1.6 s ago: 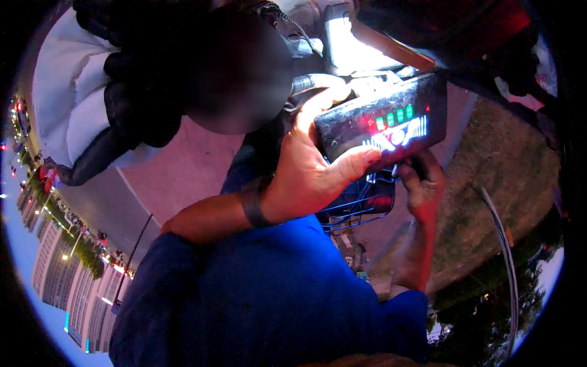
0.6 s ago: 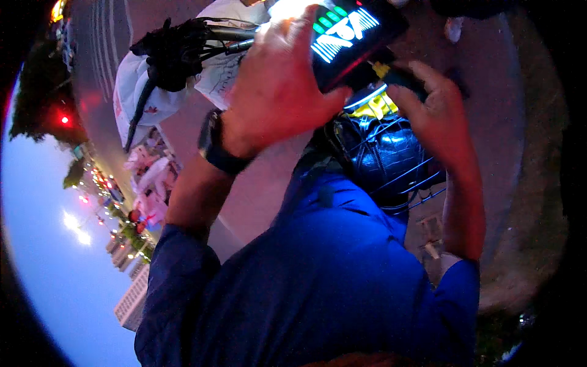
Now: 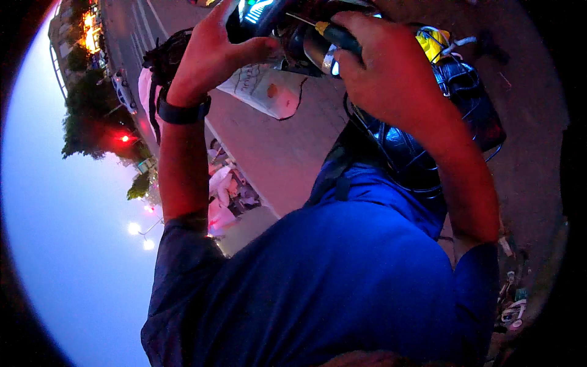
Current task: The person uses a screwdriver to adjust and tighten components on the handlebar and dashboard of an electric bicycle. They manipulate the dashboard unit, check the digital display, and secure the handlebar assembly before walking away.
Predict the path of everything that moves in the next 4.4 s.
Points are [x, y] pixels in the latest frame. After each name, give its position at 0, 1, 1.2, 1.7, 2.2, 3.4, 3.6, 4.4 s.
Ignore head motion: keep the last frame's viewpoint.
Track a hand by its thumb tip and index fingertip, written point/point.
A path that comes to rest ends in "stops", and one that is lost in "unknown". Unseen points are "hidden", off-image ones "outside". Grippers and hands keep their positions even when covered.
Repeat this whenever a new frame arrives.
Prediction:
green and yellow screwdriver: [332, 33] [343, 31] [343, 32] [333, 15] outside outside outside outside
black digital dashboard display: [260, 11] [246, 19] [244, 21] [262, 13] outside outside outside outside
left hand: [287, 44]/outside [274, 41]/outside [249, 48]/outside [277, 40]/outside [273, 32]/outside [258, 22]/[276, 8] [271, 15]/[283, 4] [286, 16]/[284, 12]
right hand: [336, 55]/[347, 40] [355, 50]/[356, 30] [352, 49]/[350, 30] [294, 26]/[292, 22] outside outside outside [300, 0]/outside

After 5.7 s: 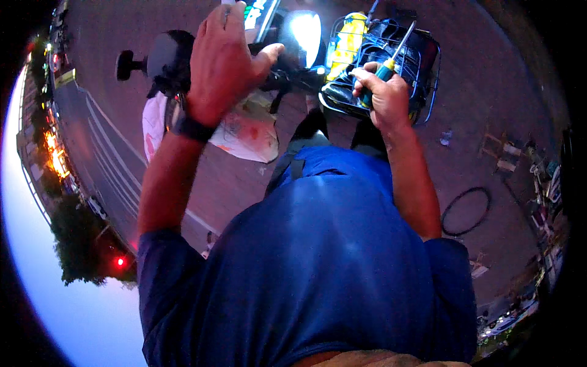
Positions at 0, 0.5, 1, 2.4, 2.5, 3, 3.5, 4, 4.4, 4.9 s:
green and yellow screwdriver: [385, 71] [387, 93] [294, 64] [421, 80] [432, 77] [455, 104] [434, 58] hidden hidden hidden
left hand: [277, 42]/[261, 15] [360, 109]/[358, 95] [222, 107]/[216, 96] outside outside [281, 159]/[275, 156] [324, 234]/[323, 233] [367, 247]/[365, 244] [406, 244]/[405, 241] [448, 228]/[450, 223]
right hand: [357, 72]/[363, 67] [369, 98]/[366, 93] [281, 86]/[280, 79] [398, 77]/[405, 74] [410, 77]/[416, 75] [450, 103]/[455, 104] [432, 73]/[438, 68] [457, 122]/[456, 119] [427, 108]/[426, 100] [335, 163]/[333, 158]

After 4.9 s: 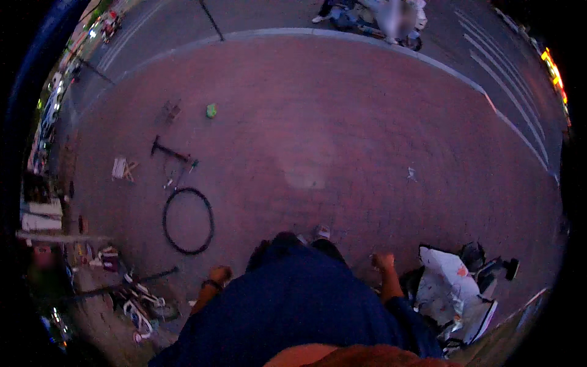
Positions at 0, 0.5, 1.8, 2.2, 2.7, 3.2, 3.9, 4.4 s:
left hand: [235, 268]/[235, 271] [268, 284]/[267, 284] [194, 151]/[196, 155] [149, 145]/[150, 148] [82, 112]/[79, 117] [67, 109]/[66, 111] [88, 131]/[88, 132] [87, 125]/[88, 127]
right hand: [376, 257]/[379, 260] [356, 191]/[360, 194] [215, 63]/[216, 60] [188, 72]/[191, 71] [163, 81]/[166, 79] [126, 83]/[128, 83] [111, 92]/[111, 92] [102, 82]/[103, 81]

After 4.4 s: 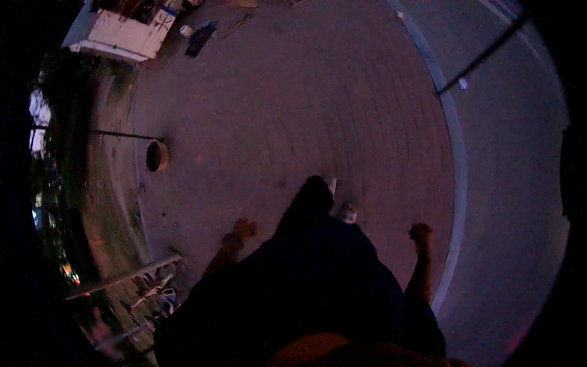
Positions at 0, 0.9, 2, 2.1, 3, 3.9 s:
left hand: [258, 225]/[257, 225] [289, 45]/[288, 46] outside outside outside outside
right hand: [413, 230]/[414, 234] [409, 43]/[413, 45] outside outside outside outside

